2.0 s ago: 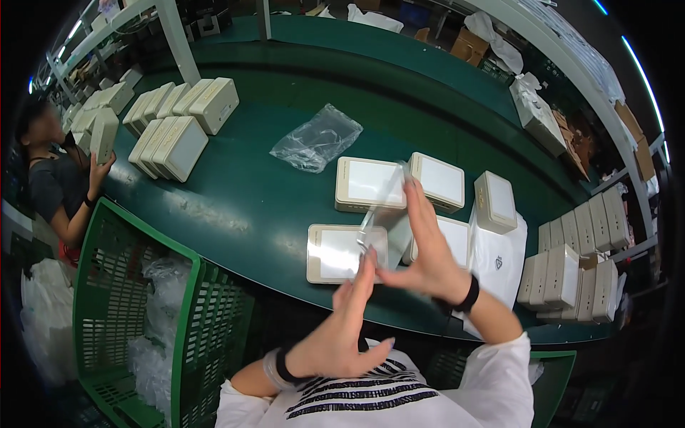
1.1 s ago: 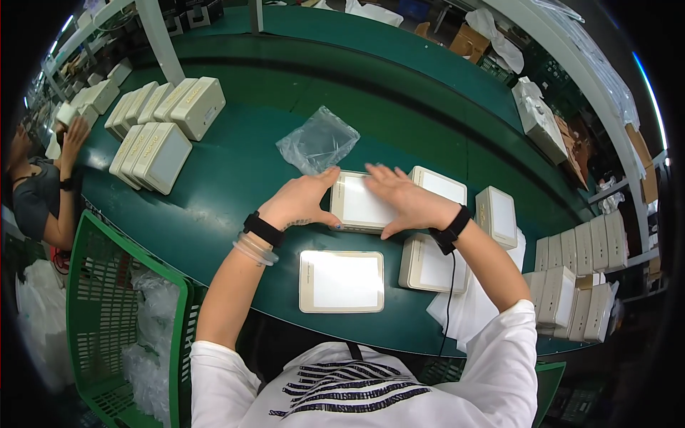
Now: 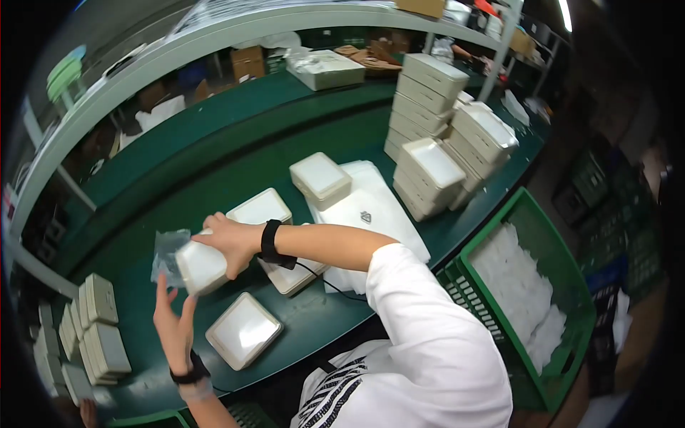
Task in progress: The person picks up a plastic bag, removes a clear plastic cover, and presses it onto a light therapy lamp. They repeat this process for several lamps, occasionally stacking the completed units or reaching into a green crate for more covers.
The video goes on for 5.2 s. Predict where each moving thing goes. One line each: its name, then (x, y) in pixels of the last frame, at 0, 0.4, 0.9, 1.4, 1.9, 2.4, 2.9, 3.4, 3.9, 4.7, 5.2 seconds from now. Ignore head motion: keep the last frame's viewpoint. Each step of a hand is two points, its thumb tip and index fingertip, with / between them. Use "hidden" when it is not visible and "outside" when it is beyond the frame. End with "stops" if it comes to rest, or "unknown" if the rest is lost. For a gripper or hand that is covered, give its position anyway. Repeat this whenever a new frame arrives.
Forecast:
cream light therapy lamp: (203, 264) (418, 127) (436, 154) stops
cream light therapy lamp: (244, 331) (244, 331) (244, 331) (244, 328) (246, 327) (240, 337) (436, 114) (460, 128) (454, 135) stops
cream light therapy lamp: (292, 269) (292, 269) (292, 269) (292, 269) (292, 269) (292, 269) (292, 269) (292, 269) (284, 266) (263, 296) (260, 303)
cream light therapy lamp: (260, 212) (260, 212) (260, 212) (260, 212) (260, 212) (260, 212) (260, 212) (260, 212) (260, 212) (262, 217) (246, 227)
clear plastic cover: (200, 262) (423, 122) (444, 147) (444, 147) (444, 147) (444, 147) hidden hidden hidden hidden hidden
left hand: (196, 306)/(165, 281) (219, 387)/(200, 368) (260, 367)/(217, 308) (255, 362)/(198, 323) (256, 359)/(206, 315) (246, 366)/(198, 327) (232, 381)/(202, 366) (254, 377)/(229, 360) (284, 344)/(255, 319) (299, 304)/(270, 247) (244, 274)/(209, 253)
right hand: (241, 272)/(204, 235) (424, 158)/(439, 122) (401, 198)/(402, 160) (263, 329)/(230, 283) (245, 290)/(230, 270) (277, 333)/(230, 321) (433, 145)/(458, 112) (462, 141)/(481, 121) (324, 270)/(273, 241) (285, 228)/(248, 194) (261, 243)/(226, 209)

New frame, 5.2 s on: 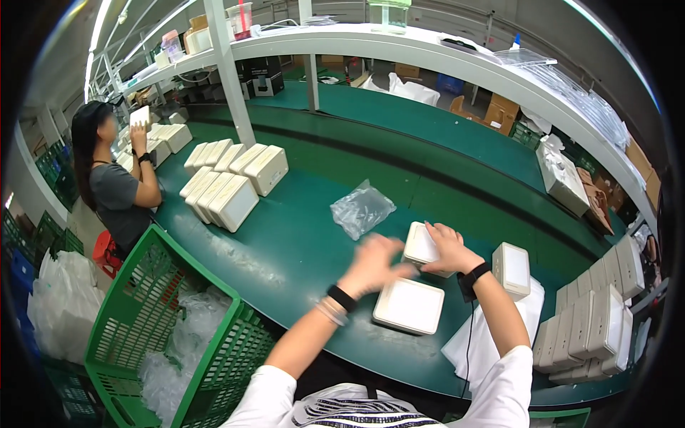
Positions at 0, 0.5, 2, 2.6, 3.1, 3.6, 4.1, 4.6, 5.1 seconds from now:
clear plastic bag: (362, 209) (370, 213) (380, 296) (182, 318) hidden hidden hidden hidden hidden
clear plastic cover: hidden (372, 217) (397, 277) (413, 256) (332, 307) (421, 310) (403, 301) stops
clear plastic cover: hidden (370, 217) (393, 282) (410, 262) (328, 315) (315, 326) (354, 369) (359, 353) (364, 347)
left hand: (402, 278)/(392, 239) (363, 202)/(361, 204) (347, 315)/(367, 304) (157, 334)/(153, 334) (341, 364)/(320, 280) (317, 372)/(336, 304) (332, 395)/(364, 337) (344, 375)/(374, 316) (338, 369)/(371, 316)
right hand: (428, 270)/(428, 222) (384, 248)/(389, 204) (435, 328)/(405, 172) (465, 230)/(416, 178) (325, 310)/(334, 231) (419, 306)/(414, 247) (393, 327)/(385, 268) (393, 330)/(386, 264) (406, 333)/(411, 261)

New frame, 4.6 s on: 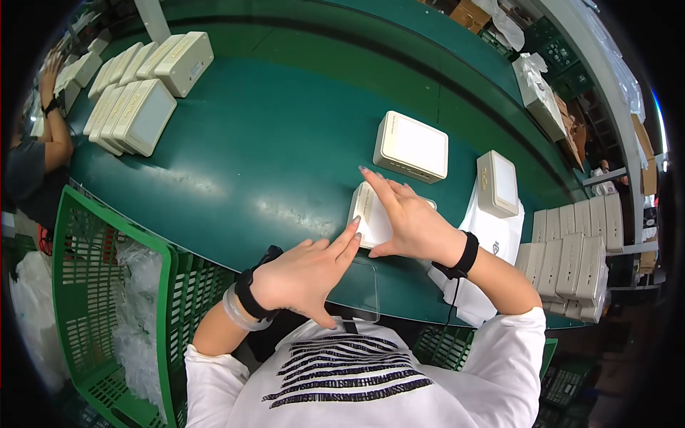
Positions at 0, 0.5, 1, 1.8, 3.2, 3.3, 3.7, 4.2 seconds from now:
cream light therapy lamp: (412, 147) (412, 147) (412, 147) (412, 147) (416, 150) (428, 161) (420, 160) (424, 149)
clear plastic cover: (340, 289) (344, 279) (338, 278) (312, 274) (256, 122) (243, 124) (265, 129) (405, 153)
left hand: (327, 318)/(353, 237) (318, 311)/(349, 237) (311, 315)/(343, 234) (300, 331)/(285, 240) (250, 140)/(249, 124) (241, 144)/(238, 125) (290, 162)/(246, 125) (372, 194)/(387, 103)
right hand: (376, 252)/(367, 168) (392, 255)/(399, 165) (411, 267)/(433, 187) (453, 196)/(460, 171) (432, 190)/(454, 126) (443, 213)/(474, 133) (441, 212)/(464, 136) (431, 194)/(452, 116)

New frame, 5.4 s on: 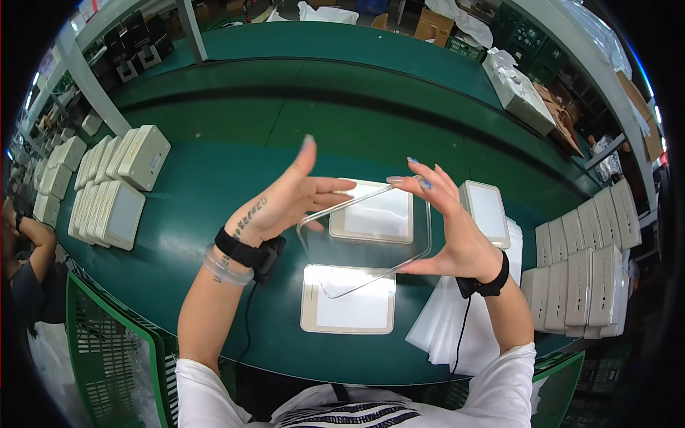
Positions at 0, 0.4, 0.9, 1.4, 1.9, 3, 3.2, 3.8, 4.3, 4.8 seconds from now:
clear plastic cover: (364, 238) (357, 243) (367, 213) (370, 206) (377, 211) stops
left hand: (323, 155)/(342, 173) (338, 206)/(385, 213) (372, 290)/(319, 143) (320, 235)/(321, 167) (340, 235)/(347, 180) (267, 342)/(251, 320) (266, 342)/(252, 320) (262, 343)/(250, 318) (261, 353)/(254, 325) (255, 344)/(247, 318)
right hand: (399, 269)/(416, 175) (391, 272)/(424, 179) (377, 286)/(405, 167) (391, 248)/(388, 171) (407, 259)/(399, 176) unknown

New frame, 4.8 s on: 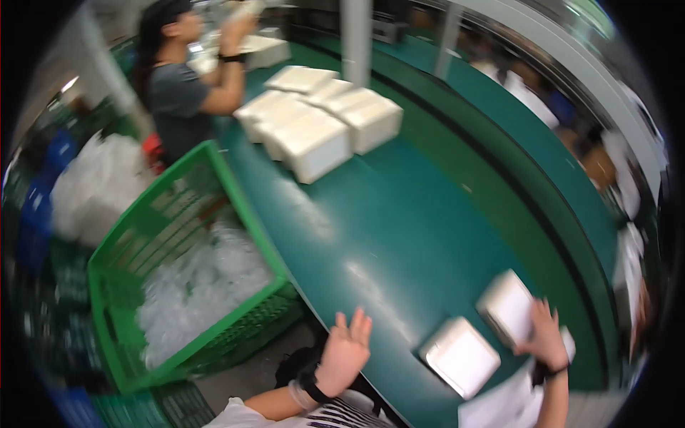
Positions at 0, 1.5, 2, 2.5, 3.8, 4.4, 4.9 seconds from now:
cream light therapy lamp: (460, 356) (460, 356) (460, 356) (460, 356) (460, 356) (460, 356) (539, 307)
cream light therapy lamp: (510, 308) (559, 292) (549, 293) (552, 301) (547, 301) (550, 298) (553, 293)
clear plastic cover: (514, 307) (563, 286) (553, 288) (558, 300) (555, 304) (551, 297) (555, 292)
left hand: (350, 337)/(364, 315) (336, 331)/(358, 307) (337, 334)/(360, 310) (340, 341)/(361, 315) (342, 363)/(359, 322) (541, 250)/(529, 254) (535, 265)/(533, 269)
right hand: (510, 355)/(532, 298) (543, 290)/(574, 285) (539, 289)/(566, 292) (548, 286)/(576, 287) (549, 287)/(573, 274) (541, 345)/(532, 339) (564, 312)/(559, 301)

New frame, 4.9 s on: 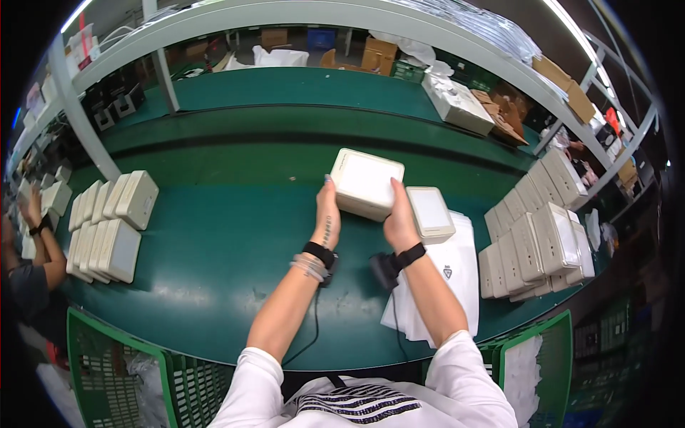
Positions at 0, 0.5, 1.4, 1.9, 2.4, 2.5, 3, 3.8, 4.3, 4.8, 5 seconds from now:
pair of cream light therapy lamps: (116, 250) (116, 250) (116, 250) (116, 250) (116, 250) (116, 250) (116, 250) (127, 249) (130, 251) (140, 257) (182, 254)
left hand: (325, 177)/(337, 177) (335, 371)/(351, 351) (277, 329)/(281, 329) (285, 311)/(287, 312) (277, 334)/(276, 332) (274, 346)/(273, 344) outside/(291, 425) (134, 260)/(110, 244) (135, 261)/(116, 252) (142, 270)/(125, 262) (165, 276)/(168, 258)
right hand: (396, 179)/(387, 176) (420, 252)/(406, 229) (396, 350)/(394, 336) (419, 345)/(415, 335) (421, 323)/(416, 313) (415, 330)/(415, 325) (420, 343)/(421, 337) (405, 347)/(410, 337) (402, 354)/(406, 342) (416, 371)/(420, 355) (422, 384)/(409, 359)

